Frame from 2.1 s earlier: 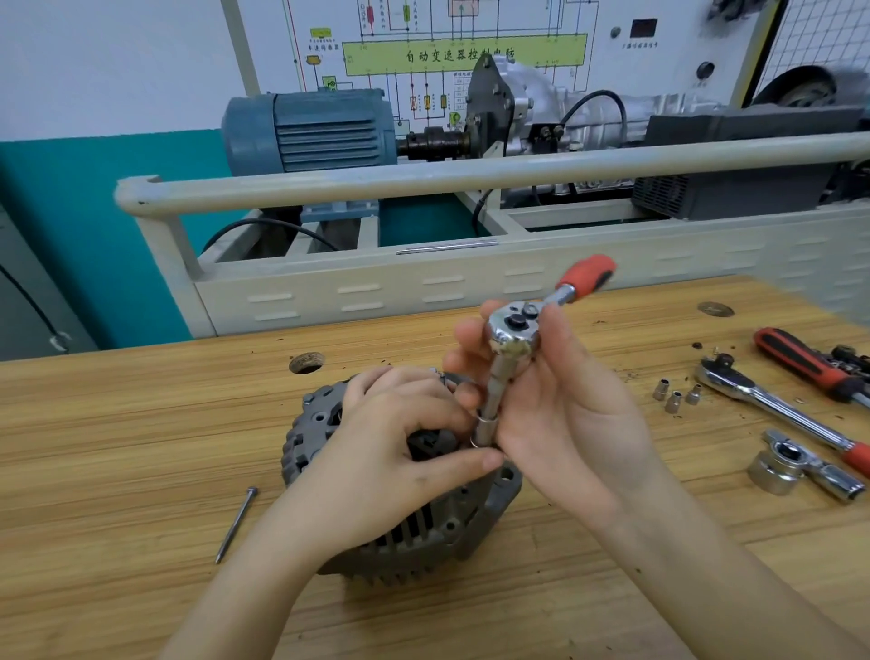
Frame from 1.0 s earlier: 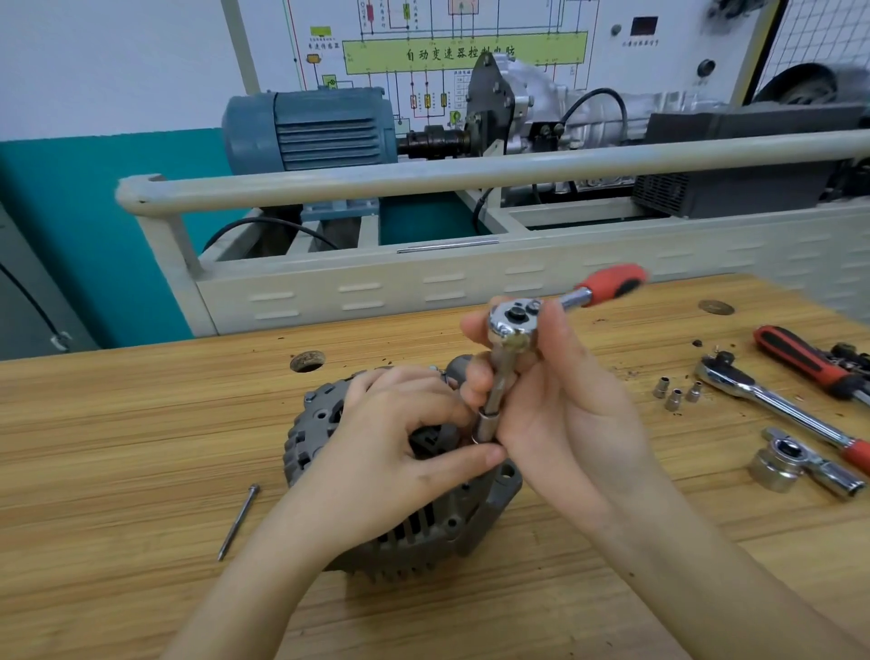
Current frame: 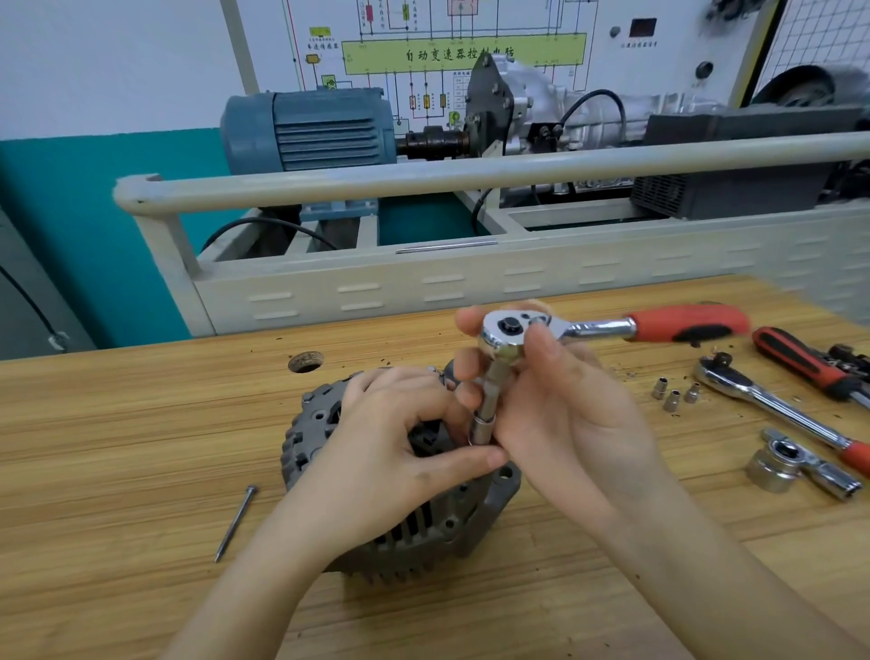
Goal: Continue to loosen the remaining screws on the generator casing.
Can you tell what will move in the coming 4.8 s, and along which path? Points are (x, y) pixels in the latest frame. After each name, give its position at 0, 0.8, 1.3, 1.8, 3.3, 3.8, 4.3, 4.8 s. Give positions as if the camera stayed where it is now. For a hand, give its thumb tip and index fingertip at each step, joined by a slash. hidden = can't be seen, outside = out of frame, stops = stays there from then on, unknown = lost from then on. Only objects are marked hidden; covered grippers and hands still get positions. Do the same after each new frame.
red-handled ratchet wrench with extension and socket: (544, 328) (526, 305) (522, 306) (525, 306) (549, 341) (547, 334) (538, 314) (534, 322)
left hand: (520, 463)/(483, 441) (506, 453)/(496, 434) (511, 449)/(507, 424) (519, 455)/(497, 427) (519, 450)/(483, 449) (522, 452)/(484, 449) (512, 449)/(493, 448) (520, 452)/(493, 456)
right hand: (531, 328)/(495, 317) (546, 286)/(475, 300) (528, 289)/(460, 300) (543, 298)/(468, 303) (528, 360)/(490, 329) (528, 350)/(481, 330) (558, 303)/(492, 316) (550, 306)/(445, 317)

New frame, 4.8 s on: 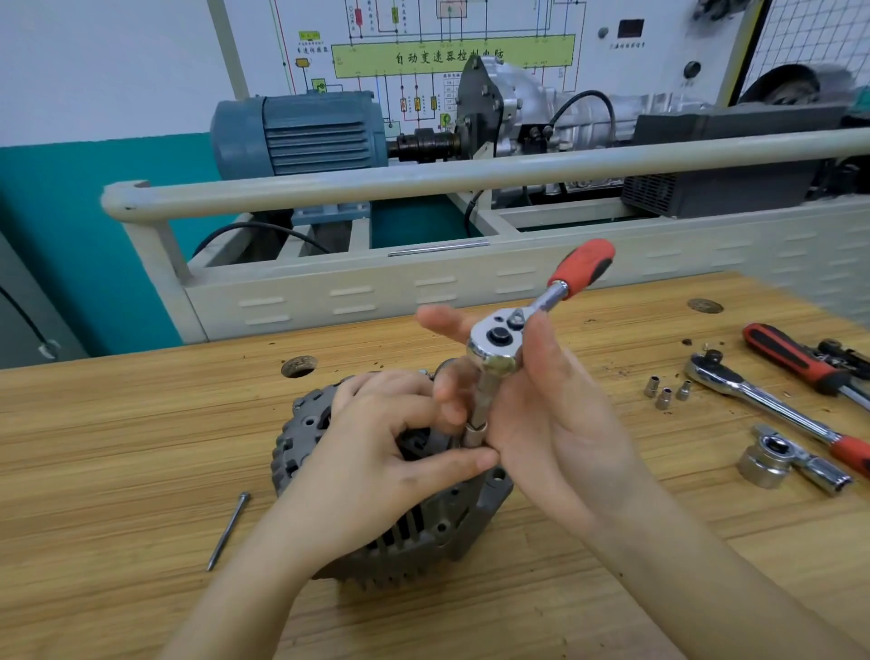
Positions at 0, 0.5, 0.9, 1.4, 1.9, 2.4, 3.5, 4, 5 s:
red-handled ratchet wrench with extension and socket: (518, 324) (531, 305) (534, 329) (530, 329) (530, 335) (519, 319) (511, 320) (515, 321) (539, 342)
left hand: (508, 453)/(483, 458) (503, 458)/(503, 440) (509, 462)/(470, 460) (508, 467)/(479, 459) (502, 466)/(476, 454) (504, 454)/(483, 449) (507, 450)/(486, 439) (503, 447)/(496, 431) (505, 455)/(477, 436)
right hand: (531, 308)/(430, 320) (552, 287)/(471, 311) (540, 343)/(480, 326) (533, 341)/(472, 326) (525, 344)/(472, 328) (533, 314)/(465, 317) (525, 317)/(449, 320) (529, 314)/(456, 319) (519, 341)/(473, 330)

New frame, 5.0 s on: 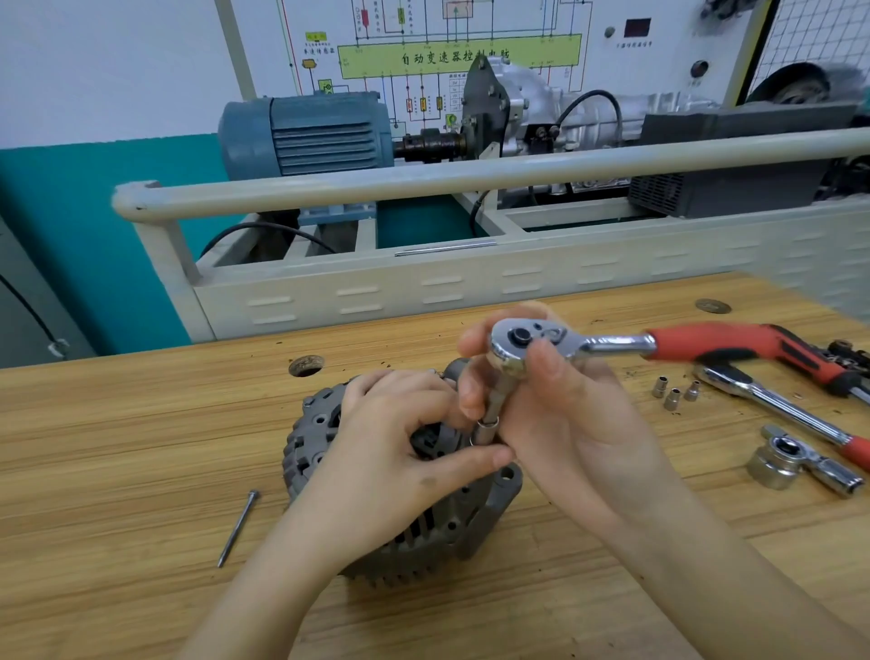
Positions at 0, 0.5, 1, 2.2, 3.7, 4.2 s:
red-handled ratchet wrench with extension and socket: (555, 340) (560, 335) (550, 325) (560, 343) (538, 319) (539, 322)
left hand: (517, 454)/(487, 435) (516, 452)/(490, 437) (518, 453)/(488, 449) (517, 461)/(492, 433) (518, 446)/(505, 440) (520, 447)/(494, 442)
right hand: (535, 340)/(487, 328) (540, 336)/(495, 324) (545, 331)/(477, 332) (536, 351)/(496, 332) (567, 315)/(475, 324) (562, 326)/(490, 333)

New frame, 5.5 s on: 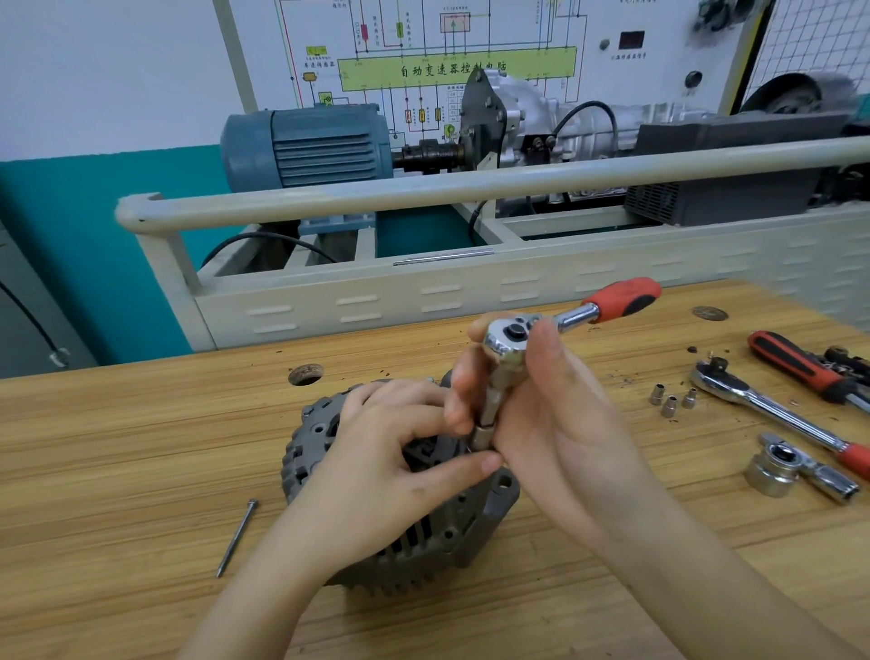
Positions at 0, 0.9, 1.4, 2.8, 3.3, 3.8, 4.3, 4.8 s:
red-handled ratchet wrench with extension and socket: (529, 328) (549, 354) (530, 332) (562, 355) (559, 352) (541, 338) (531, 329) (538, 321)
left hand: (512, 457)/(485, 458) (513, 462)/(492, 439) (514, 463)/(488, 457) (517, 465)/(486, 463) (515, 468)/(498, 461) (511, 465)/(491, 450) (506, 466)/(483, 457) (509, 460)/(503, 449)
right hand: (544, 325)/(462, 340) (526, 361)/(482, 354) (547, 336)/(477, 340) (541, 358)/(512, 349) (541, 358)/(502, 356) (537, 347)/(469, 351) (554, 327)/(462, 341) (571, 314)/(475, 332)

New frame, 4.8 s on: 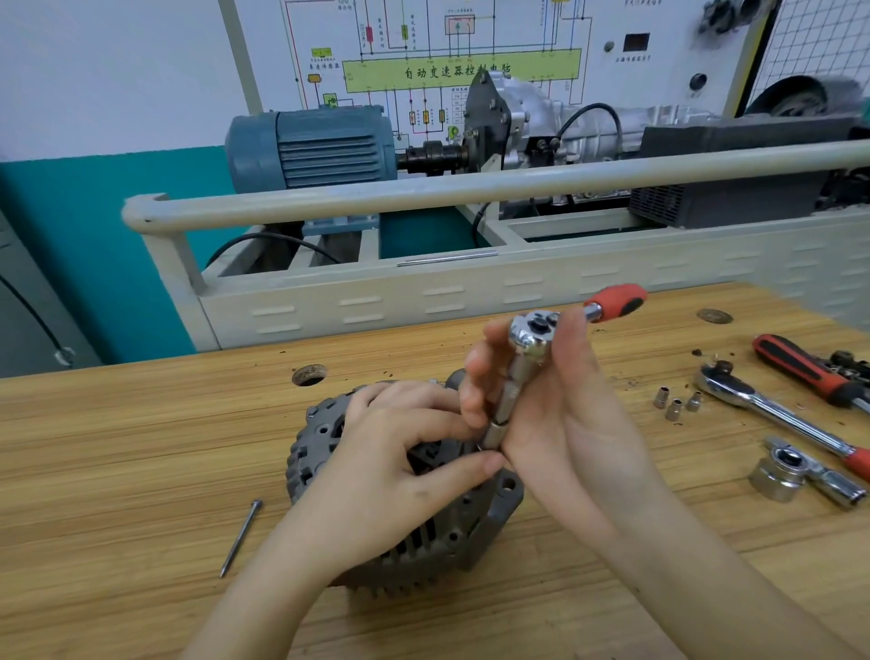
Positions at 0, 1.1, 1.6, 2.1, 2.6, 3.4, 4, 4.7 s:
red-handled ratchet wrench with extension and socket: (546, 324) (537, 335) (534, 326) (529, 323) (534, 312) (540, 343) (539, 328) (515, 328)
left hand: (515, 463)/(509, 452) (514, 460)/(465, 460) (513, 467)/(478, 464) (520, 469)/(488, 469) (510, 477)/(495, 449) (517, 479)/(485, 449) (516, 478)/(491, 452) (512, 477)/(502, 423)
right hand: (580, 317)/(483, 335) (524, 370)/(503, 326) (536, 348)/(478, 321) (545, 321)/(474, 316) (554, 308)/(483, 305) (531, 357)/(485, 333) (539, 339)/(486, 323) (536, 329)/(464, 316)

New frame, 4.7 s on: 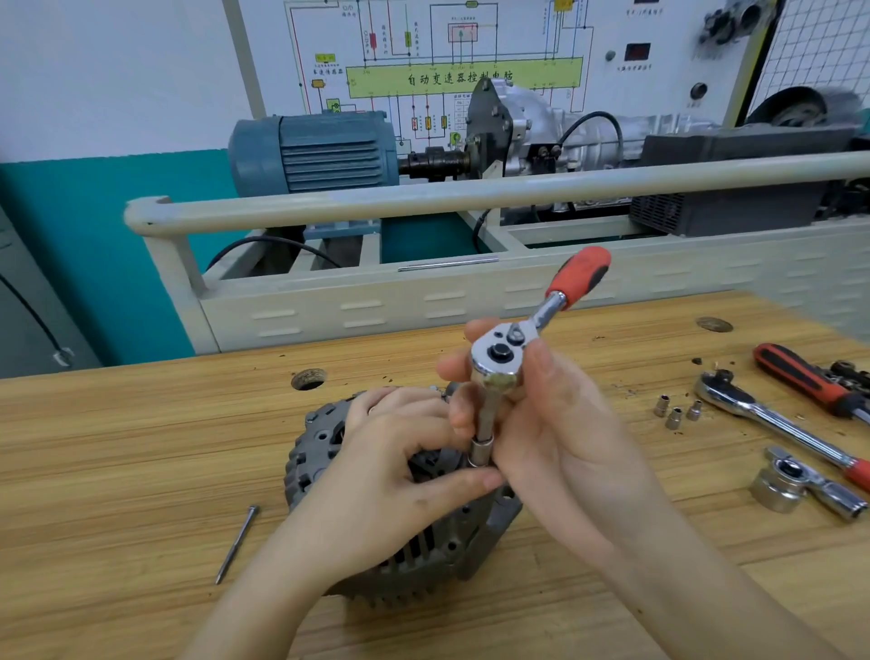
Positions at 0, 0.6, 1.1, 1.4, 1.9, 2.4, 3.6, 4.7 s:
red-handled ratchet wrench with extension and socket: (517, 337) (528, 338) (531, 341) (537, 349) (544, 342) (551, 344) (531, 324) (531, 325)
left hand: (512, 487)/(502, 431) (518, 491)/(490, 456) (521, 487)/(497, 453) (519, 488)/(504, 462) (519, 493)/(489, 457) (524, 484)/(487, 456) (515, 478)/(500, 448) (512, 470)/(497, 449)
right hand: (538, 339)/(465, 325) (539, 348)/(479, 322) (535, 346)/(479, 329) (527, 348)/(476, 332) (536, 346)/(491, 335) (539, 344)/(500, 330) (543, 304)/(472, 315) (544, 319)/(474, 318)

